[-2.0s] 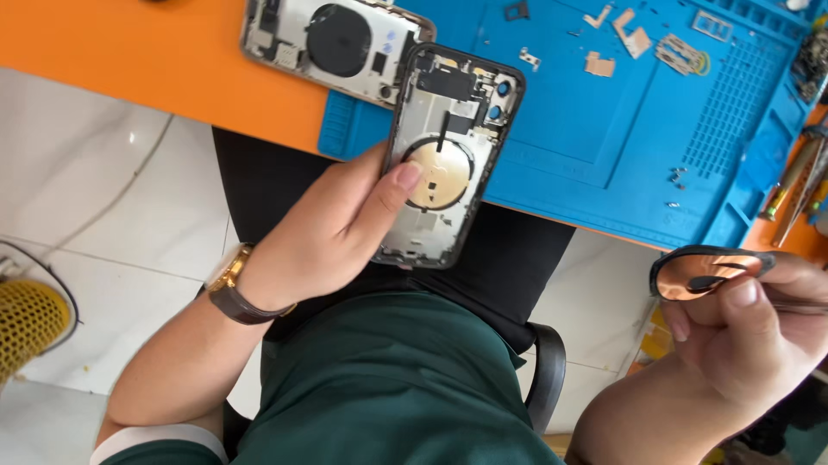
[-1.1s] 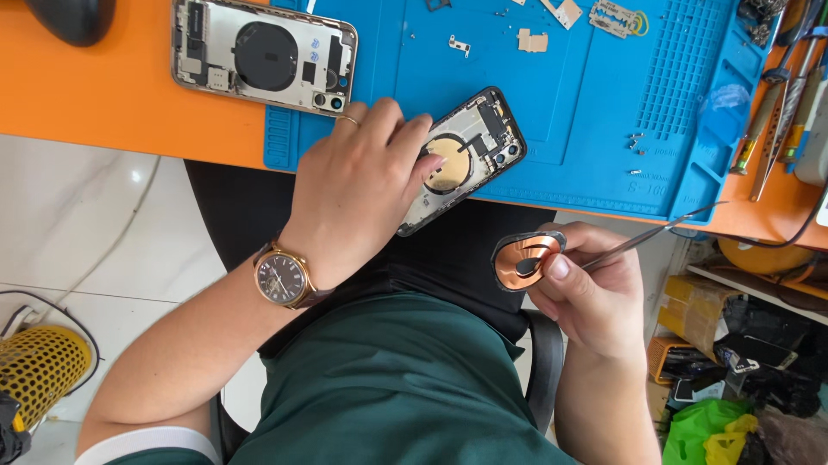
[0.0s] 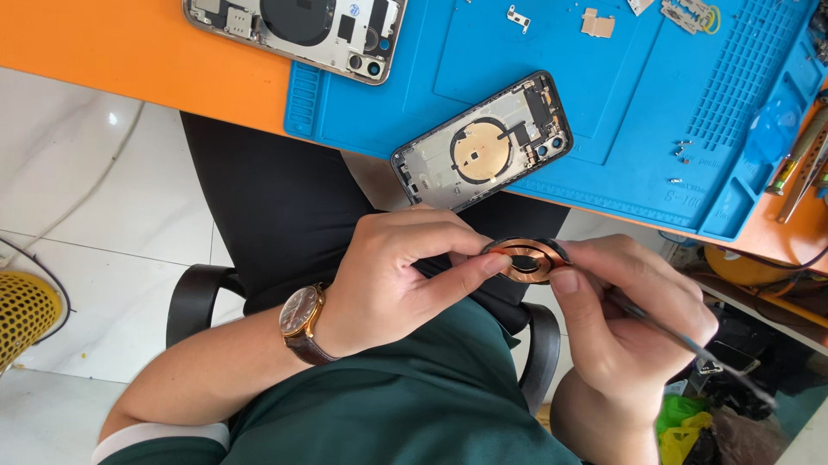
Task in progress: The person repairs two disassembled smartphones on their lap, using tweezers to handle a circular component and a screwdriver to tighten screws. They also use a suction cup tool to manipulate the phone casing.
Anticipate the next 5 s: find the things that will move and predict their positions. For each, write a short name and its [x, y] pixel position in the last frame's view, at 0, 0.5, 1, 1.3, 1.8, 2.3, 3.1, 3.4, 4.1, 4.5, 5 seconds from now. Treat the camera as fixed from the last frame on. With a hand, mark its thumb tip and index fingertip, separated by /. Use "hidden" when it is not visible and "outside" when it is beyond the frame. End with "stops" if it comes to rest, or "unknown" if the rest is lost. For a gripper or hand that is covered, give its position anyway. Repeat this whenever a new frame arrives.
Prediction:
round copper charging coil with black backing: [525, 261] [512, 267] [512, 258] [513, 260] [489, 251] [493, 272] [483, 276] [484, 270] [495, 287] [487, 262] [484, 272]
thin metal pry tool: [686, 344] [670, 333] [640, 294] [652, 314] [679, 357] [615, 401] [604, 398] [604, 375] [601, 334] [586, 306] [596, 313]
left hand: [501, 263]/[493, 262] [503, 282]/[499, 279] [492, 270]/[484, 273] [495, 274]/[494, 262] [491, 278]/[491, 269] [483, 275]/[491, 257] [468, 299]/[485, 320] [436, 266]/[477, 301] [449, 236]/[500, 261] [483, 267]/[492, 208] [468, 287]/[464, 275]
right hand: [561, 261]/[562, 250] [550, 257]/[547, 249] [517, 282]/[531, 264] [516, 266]/[532, 272] [574, 294]/[587, 284] [518, 309]/[538, 291] [508, 305]/[521, 296] [497, 286]/[508, 279] [499, 281]/[521, 285] [507, 268]/[514, 271] [503, 295]/[512, 273]

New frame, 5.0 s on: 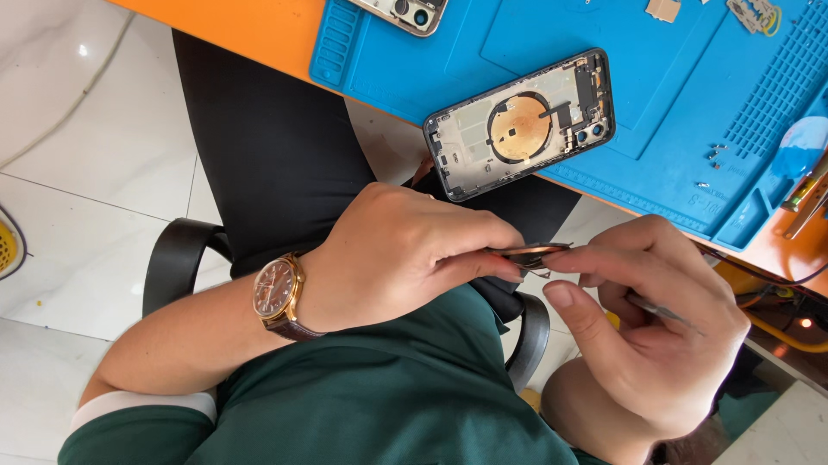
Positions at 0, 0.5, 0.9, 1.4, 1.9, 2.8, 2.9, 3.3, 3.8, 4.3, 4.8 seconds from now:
round copper charging coil with black backing: [530, 254] [523, 282] [523, 282] [532, 277] [525, 256] [547, 278] [549, 279] [536, 267] [521, 261] [529, 261] [543, 242]
thin metal pry tool: [653, 309] [656, 345] [627, 346] [650, 346] [652, 313] [702, 325] [702, 340] [696, 327] [686, 313] [705, 310] [725, 286]
left hand: [513, 268]/[508, 256] [510, 268]/[496, 268] [505, 258]/[491, 266] [513, 257]/[481, 278] [520, 277]/[513, 260] [550, 280]/[552, 276] [546, 280]/[538, 279] [545, 286]/[542, 252] [534, 259]/[521, 269] [534, 258]/[536, 256] [522, 247]/[520, 241]
right hand: [548, 281]/[560, 258] [545, 303]/[548, 289] [536, 300]/[538, 294] [550, 278]/[562, 286] [555, 248]/[573, 265] [552, 284]/[562, 289] [559, 281]/[562, 284] [554, 269]/[553, 272] [544, 265]/[547, 256] [547, 248]/[560, 249] [616, 260]/[588, 227]

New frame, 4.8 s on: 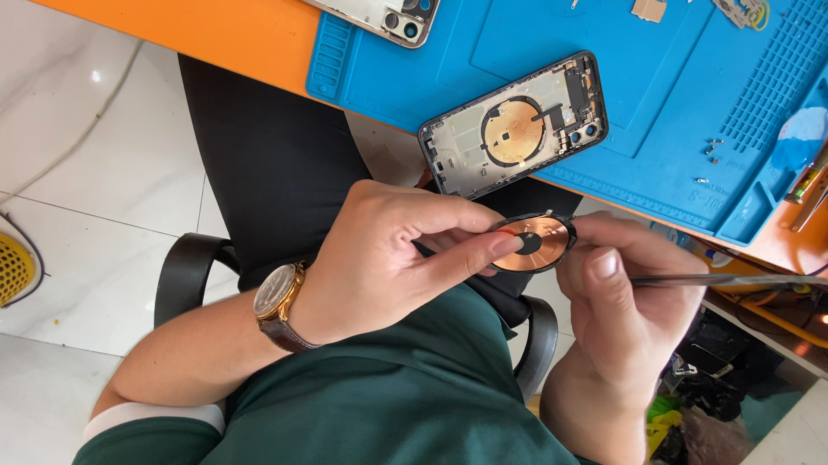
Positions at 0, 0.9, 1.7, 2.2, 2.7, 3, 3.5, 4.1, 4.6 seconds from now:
round copper charging coil with black backing: [530, 243] [545, 234] [513, 307] [508, 276] [508, 274] [517, 258] [448, 202] [392, 145] [313, 60]
thin metal pry tool: [712, 280] [682, 310] [660, 266] [647, 279] [653, 260] [668, 254] hidden hidden hidden
left hand: [508, 249]/[507, 242] [514, 258]/[506, 259] [476, 335]/[505, 325] [507, 255]/[499, 254] [513, 251]/[498, 254] [502, 271]/[503, 236] [427, 216]/[422, 203] [357, 162]/[364, 162] [241, 58]/[260, 37]
right hand: [602, 258]/[577, 227] [555, 243]/[566, 273] [591, 289]/[528, 269] [527, 257]/[527, 242] [545, 274]/[526, 268] [546, 258]/[542, 272] [757, 218]/[741, 164] [583, 166]/[589, 119] [376, 92]/[376, 41]

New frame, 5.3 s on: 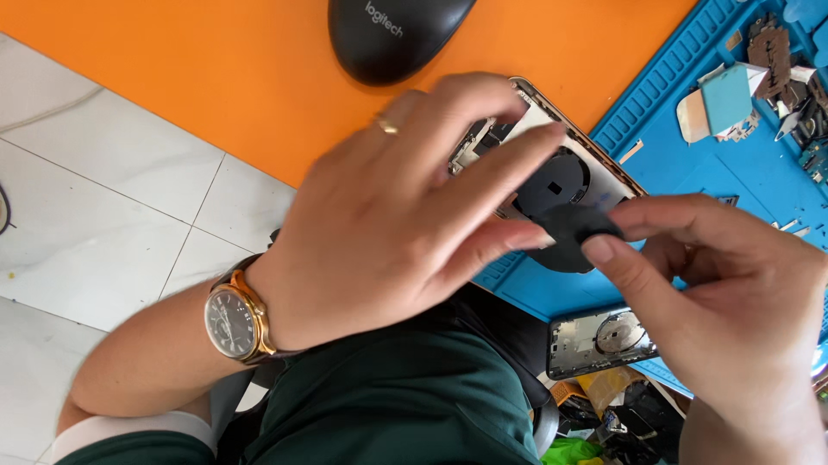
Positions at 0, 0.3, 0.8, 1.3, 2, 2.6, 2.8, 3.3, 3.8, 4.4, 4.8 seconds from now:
round copper charging coil with black backing: [576, 236] [581, 204] [564, 191] [555, 187] [552, 192] [550, 191] [552, 196] [550, 192] [547, 191] [545, 179] [542, 180]
left hand: [548, 226]/[542, 144] [508, 165]/[507, 164] [487, 116]/[507, 129] [487, 139]/[515, 134] [481, 139]/[510, 136] [484, 139]/[509, 134] [487, 138]/[507, 135] [487, 138]/[507, 135] [484, 143]/[506, 140] [501, 179]/[509, 150] [528, 231]/[514, 155]
right hand: [592, 243]/[614, 212] [617, 202]/[629, 184] [601, 177]/[611, 162] [587, 167]/[597, 156] [585, 170]/[594, 159] [583, 167]/[590, 162] [587, 175]/[594, 163] [582, 168]/[589, 161] [578, 166]/[587, 160] [579, 162]/[586, 161] [577, 159]/[580, 158]

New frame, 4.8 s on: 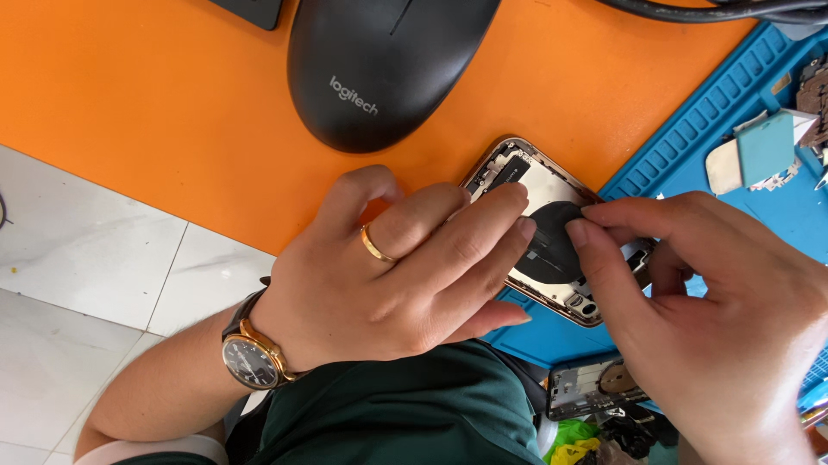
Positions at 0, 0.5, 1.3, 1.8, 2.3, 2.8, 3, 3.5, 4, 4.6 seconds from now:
round copper charging coil with black backing: [550, 243] [559, 241] [545, 240] [538, 230] [529, 224] [534, 220] [535, 225] [543, 227] [537, 229] [527, 238]
left hand: [532, 314]/[518, 220] [533, 311]/[519, 223] [546, 342]/[574, 235] [550, 348]/[609, 219] [536, 335]/[589, 211] [524, 295]/[592, 215] [534, 292]/[587, 223] [545, 300]/[583, 235] [537, 303]/[588, 252] [489, 308]/[693, 237]
right hand: [590, 213]/[594, 213] [624, 209]/[652, 211] [579, 254]/[631, 212] [575, 256]/[590, 233] [628, 272]/[583, 208] [595, 313]/[560, 269] [587, 312]/[542, 273] [579, 329]/[538, 282] [634, 299]/[587, 228] outside

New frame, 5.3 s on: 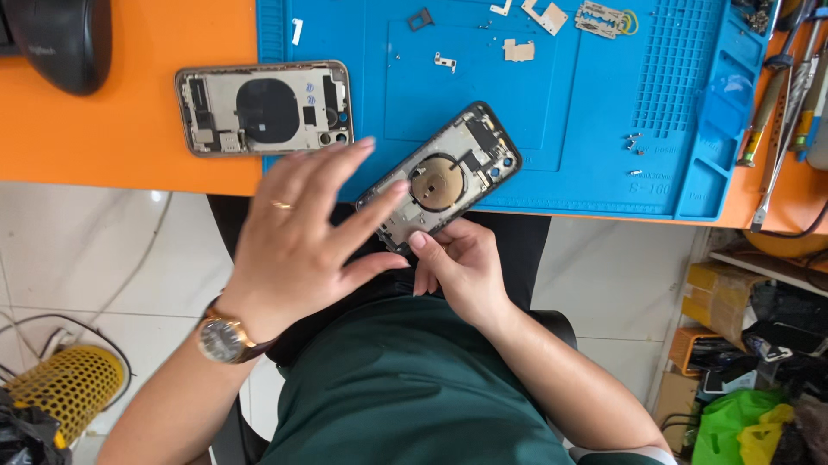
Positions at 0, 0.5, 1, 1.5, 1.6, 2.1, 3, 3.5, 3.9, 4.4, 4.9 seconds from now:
black phone housing with exposed brass-coloured disc: [440, 178] [463, 259] [430, 237] [388, 249] [424, 235] [476, 256] [493, 205] [494, 199] [477, 186] [466, 188] [473, 183]
yellow-handled precision screwdriver: [759, 123] [759, 123] [759, 123] [759, 123] [759, 123] [759, 123] [759, 123] [759, 123] [712, 166] [641, 232] [649, 198]
left hand: [407, 253]/[401, 178] [441, 346]/[427, 205] [374, 252]/[502, 228] [379, 285]/[460, 210] [442, 290]/[421, 172] [442, 296]/[443, 203] [460, 253]/[456, 172] [479, 261]/[474, 191] [479, 246]/[457, 182] [472, 238]/[453, 184] [480, 244]/[459, 181]
right hand: [416, 238]/[417, 258] [434, 332]/[453, 319] [415, 369]/[417, 353] [439, 353]/[432, 328] [457, 338]/[444, 312] [528, 260]/[509, 291] [502, 226]/[468, 266] [782, 156]/[788, 148] outside/[827, 180] [623, 220]/[616, 230] [628, 182]/[629, 175]

